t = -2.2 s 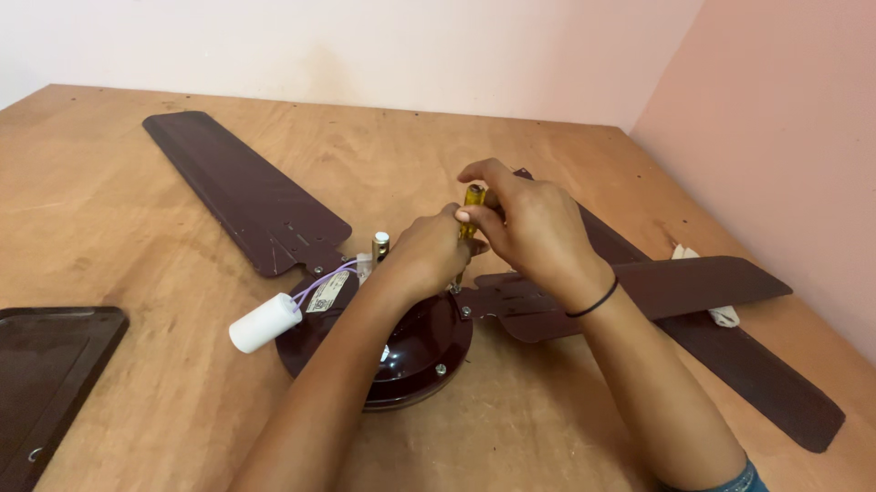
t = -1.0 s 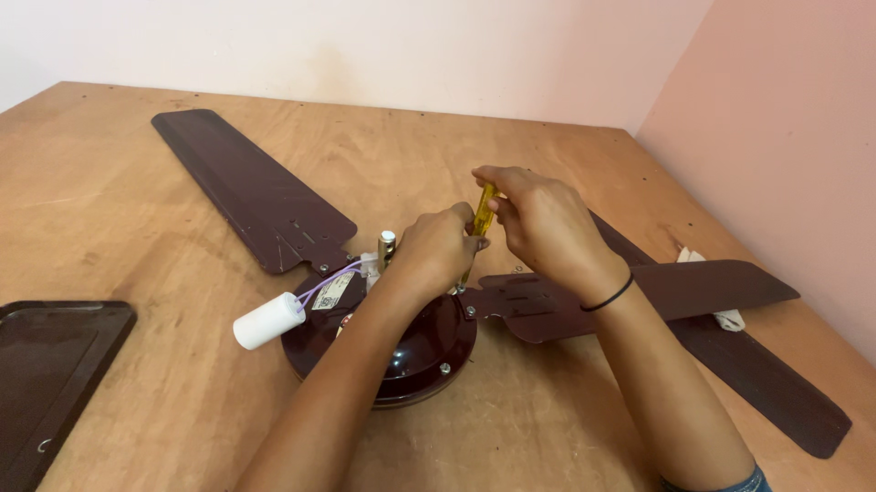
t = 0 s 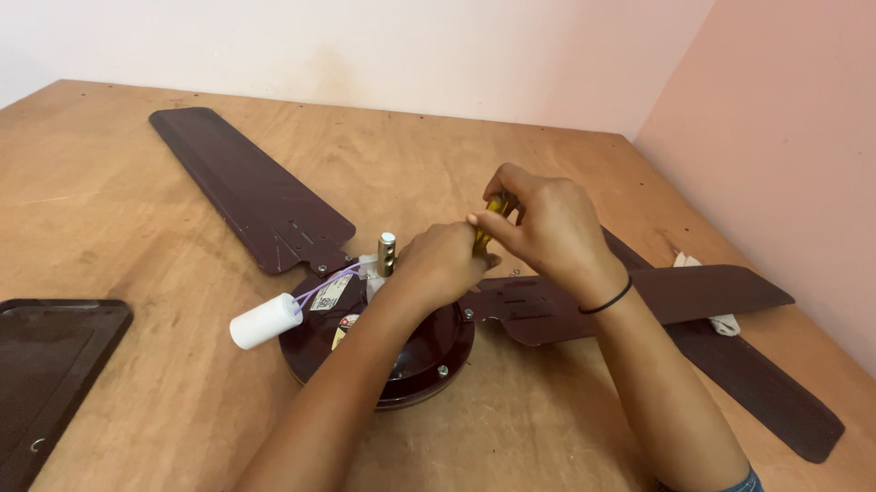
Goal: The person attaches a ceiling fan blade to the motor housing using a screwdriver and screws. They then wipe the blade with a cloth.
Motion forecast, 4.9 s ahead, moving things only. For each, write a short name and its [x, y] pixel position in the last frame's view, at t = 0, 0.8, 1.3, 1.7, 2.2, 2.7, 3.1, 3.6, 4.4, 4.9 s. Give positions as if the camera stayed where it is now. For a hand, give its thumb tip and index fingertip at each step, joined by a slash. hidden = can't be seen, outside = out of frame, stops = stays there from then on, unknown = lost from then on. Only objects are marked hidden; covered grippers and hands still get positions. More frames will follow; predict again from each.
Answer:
left hand: [495, 262]/[473, 259] [489, 264]/[464, 238] [491, 261]/[473, 247] [492, 260]/[467, 242] [488, 257]/[471, 240] [482, 254]/[478, 245] [488, 254]/[476, 240] [497, 258]/[471, 254] stops
right hand: [476, 218]/[495, 200] [492, 223]/[474, 189] [493, 215]/[492, 198] [481, 219]/[490, 199] [489, 215]/[475, 173] [481, 212]/[495, 192] [485, 226]/[470, 182] [495, 220]/[487, 203] [494, 227]/[468, 191] [490, 224]/[475, 201]

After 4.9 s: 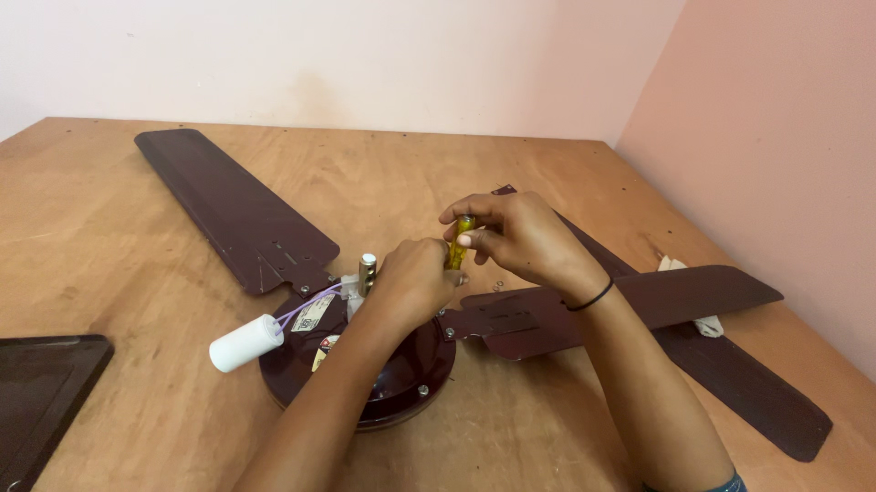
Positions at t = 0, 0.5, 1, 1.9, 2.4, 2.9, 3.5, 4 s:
yellow-handled screwdriver: [457, 251] [455, 252] [454, 250] [454, 249] [453, 246] [479, 235] [472, 264] [472, 263]
left hand: [465, 284]/[445, 274] [469, 285]/[440, 280] [461, 280]/[449, 267] [468, 273]/[448, 284] [463, 272]/[446, 274] [462, 284]/[440, 272] [449, 287]/[449, 260] [449, 294]/[450, 263]
right hand: [462, 241]/[446, 220] [457, 235]/[450, 215] [450, 235]/[457, 217] [454, 237]/[439, 220] [443, 237]/[442, 214] [487, 201]/[486, 178] [470, 241]/[464, 223] [468, 242]/[463, 218]

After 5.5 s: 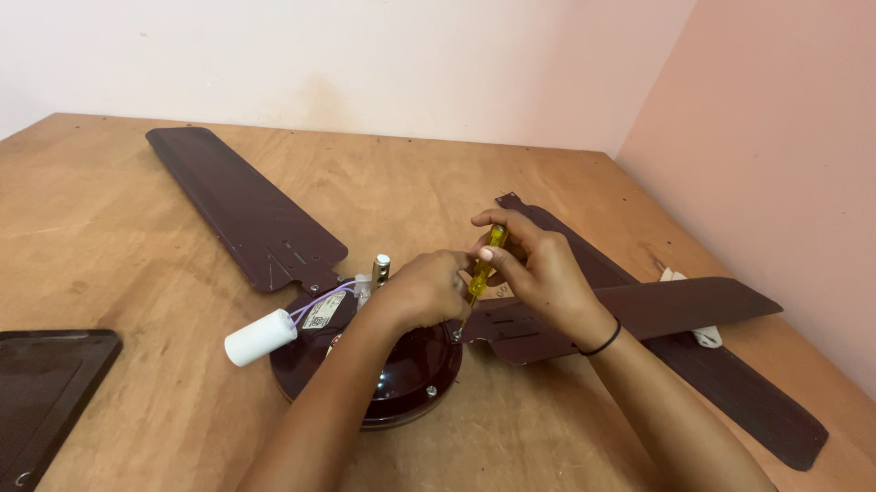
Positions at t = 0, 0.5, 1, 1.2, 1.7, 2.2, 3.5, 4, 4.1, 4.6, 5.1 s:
left hand: [467, 314]/[470, 281] [480, 321]/[469, 279] [479, 320]/[460, 296] [478, 320]/[461, 301] [481, 321]/[466, 295] [494, 318]/[469, 295] [492, 300]/[469, 272] [490, 309]/[467, 284] [486, 309]/[463, 284] [500, 304]/[459, 271] [494, 305]/[458, 268]
right hand: [481, 252]/[476, 223] [480, 255]/[470, 224] [468, 263]/[496, 252] [494, 235]/[485, 212] [483, 247]/[501, 237] [487, 249]/[471, 223] [479, 261]/[478, 227] [485, 261]/[479, 224] [489, 263]/[475, 218] [484, 266]/[467, 228] [473, 270]/[478, 221]

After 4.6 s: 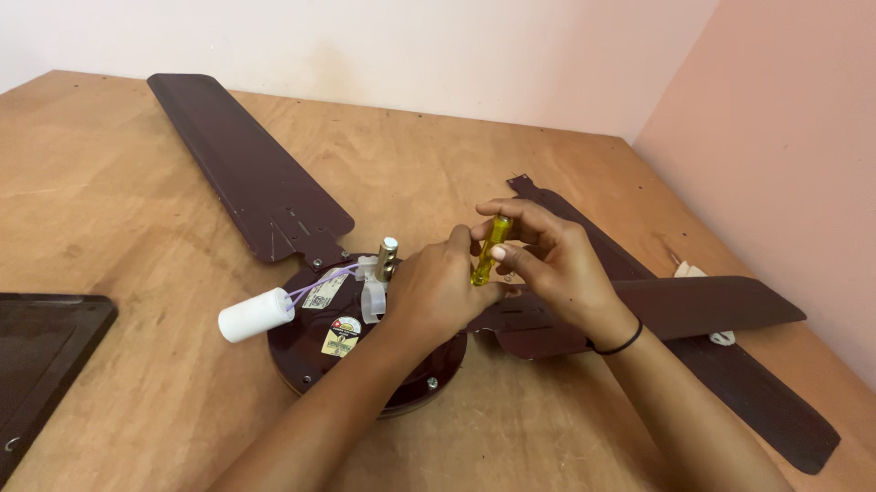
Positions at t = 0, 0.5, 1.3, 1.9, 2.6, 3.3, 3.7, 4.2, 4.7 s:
left hand: [508, 290]/[467, 254] [502, 291]/[466, 251] [492, 279]/[461, 208] [493, 276]/[448, 198] [496, 274]/[453, 205] [492, 274]/[458, 200] [488, 275]/[450, 185] [489, 278]/[461, 203] [501, 285]/[458, 204]
right hand: [494, 250]/[480, 209] [482, 253]/[491, 203] [473, 254]/[499, 228] [479, 256]/[471, 224] [484, 243]/[486, 214] [488, 255]/[480, 226] [479, 252]/[487, 231] [486, 254]/[465, 216] [488, 251]/[487, 228]

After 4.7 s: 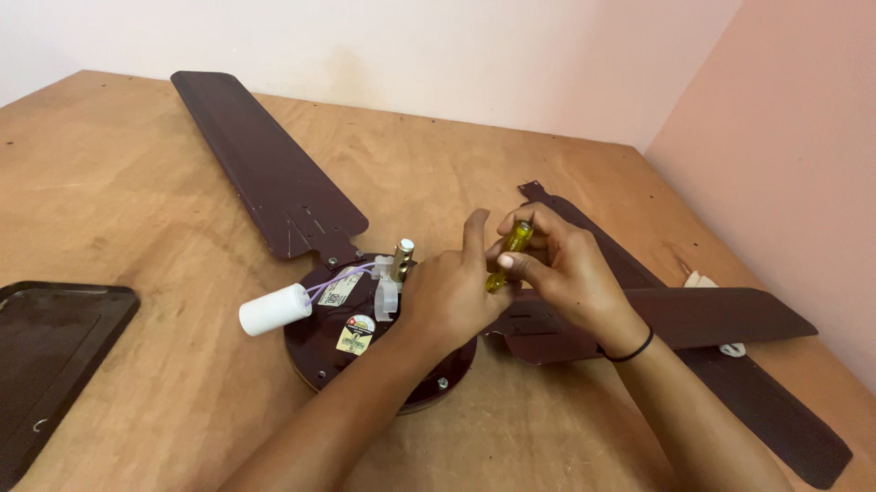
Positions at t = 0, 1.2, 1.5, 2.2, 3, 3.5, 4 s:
left hand: [514, 290]/[474, 209] [524, 301]/[465, 181] [518, 298]/[482, 191] [508, 280]/[493, 232] [510, 308]/[491, 260] [508, 307]/[494, 261] [511, 311]/[480, 276]

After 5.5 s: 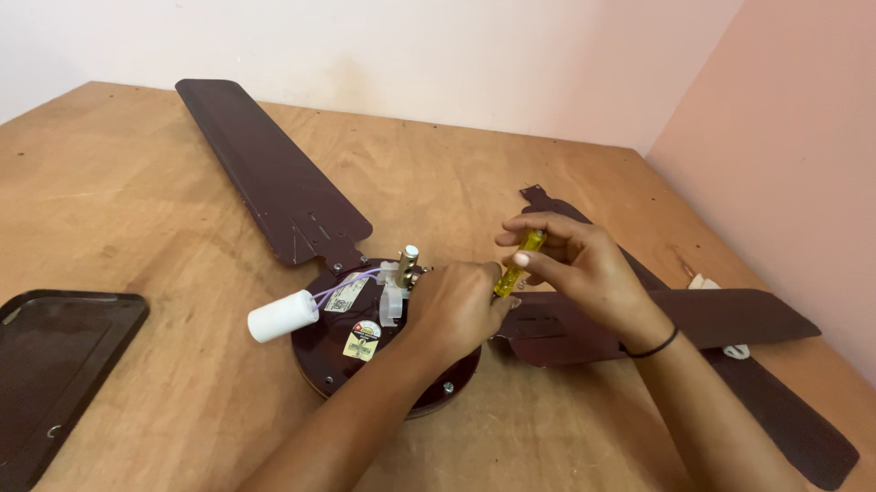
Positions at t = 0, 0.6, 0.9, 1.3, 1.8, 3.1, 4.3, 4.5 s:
left hand: [512, 304]/[489, 292] [505, 306]/[484, 297] [512, 302]/[483, 296] [510, 302]/[487, 284] [522, 303]/[487, 294] [510, 301]/[483, 300] [509, 302]/[482, 227] [508, 303]/[479, 228]
right hand: [520, 256]/[508, 223] [515, 263]/[504, 238] [503, 264]/[506, 227] [516, 262]/[500, 229] [519, 261]/[512, 236] [513, 262]/[504, 235] [503, 267]/[503, 234] [499, 270]/[495, 231]

